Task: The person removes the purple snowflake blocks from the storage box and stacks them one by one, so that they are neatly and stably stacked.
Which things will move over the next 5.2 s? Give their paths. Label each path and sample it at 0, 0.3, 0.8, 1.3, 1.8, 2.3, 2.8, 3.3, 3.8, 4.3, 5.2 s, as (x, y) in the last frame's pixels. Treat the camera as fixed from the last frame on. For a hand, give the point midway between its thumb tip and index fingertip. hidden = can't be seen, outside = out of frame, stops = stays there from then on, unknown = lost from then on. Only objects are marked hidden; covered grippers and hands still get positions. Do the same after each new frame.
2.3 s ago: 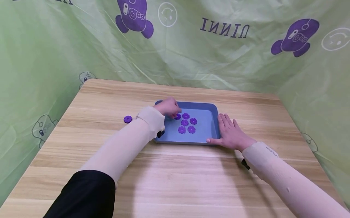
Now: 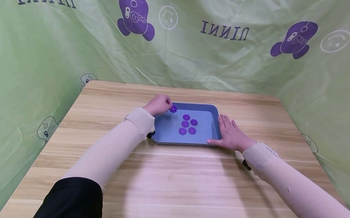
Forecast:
purple snowflake block: (173, 109) (168, 107) (158, 103) (145, 103) (132, 108) (128, 115) (128, 117) (128, 119) stops
left hand: (170, 107) (164, 105) (154, 101) (141, 102) (128, 107) (123, 114) (124, 116) (124, 117) (124, 117) (123, 116) (138, 108)

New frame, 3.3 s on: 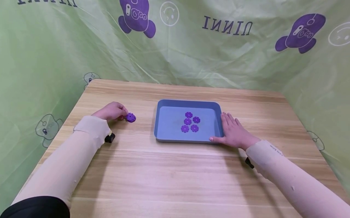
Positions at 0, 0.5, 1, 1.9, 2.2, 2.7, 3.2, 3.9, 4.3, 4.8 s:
left hand: (126, 116) (126, 116) (125, 114) (139, 106) (151, 105) (169, 106) (183, 116) (186, 129) stops

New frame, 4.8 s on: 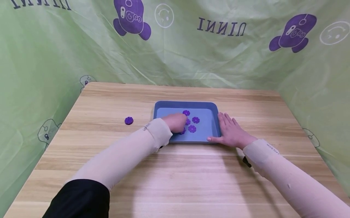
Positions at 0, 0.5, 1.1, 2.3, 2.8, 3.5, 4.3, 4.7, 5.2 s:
purple snowflake block: (182, 130) (174, 122) (163, 113) (130, 112) (127, 116) (128, 118) stops
left hand: (182, 128) (173, 120) (159, 113) (126, 111) (122, 115) (123, 117) stops

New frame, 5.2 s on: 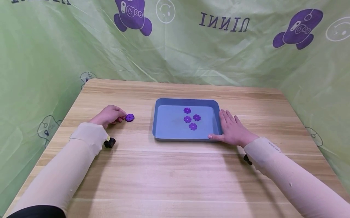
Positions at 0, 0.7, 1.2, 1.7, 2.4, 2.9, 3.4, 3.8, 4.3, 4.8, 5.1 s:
left hand: (125, 116) (130, 119) (132, 119) (131, 119) (130, 113) (136, 101) (168, 99) (182, 104) (188, 116) (187, 119) (186, 119)

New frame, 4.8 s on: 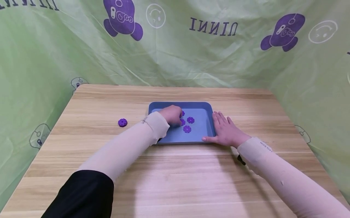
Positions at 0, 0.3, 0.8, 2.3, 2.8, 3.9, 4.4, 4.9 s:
purple snowflake block: (183, 122) (182, 122) (182, 122) (146, 103) (128, 106) (122, 119) stops
left hand: (180, 122) (179, 122) (180, 121) (143, 103) (124, 105) (117, 117) stops

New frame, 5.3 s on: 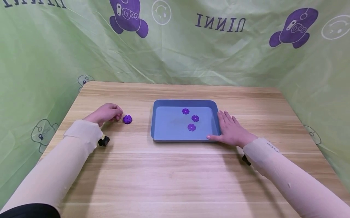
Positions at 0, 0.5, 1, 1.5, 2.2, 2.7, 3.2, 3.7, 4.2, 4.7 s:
left hand: (121, 114) (122, 112) (125, 114) (124, 115) (127, 104) (147, 100) (167, 102) (185, 107) (194, 121) (193, 128)

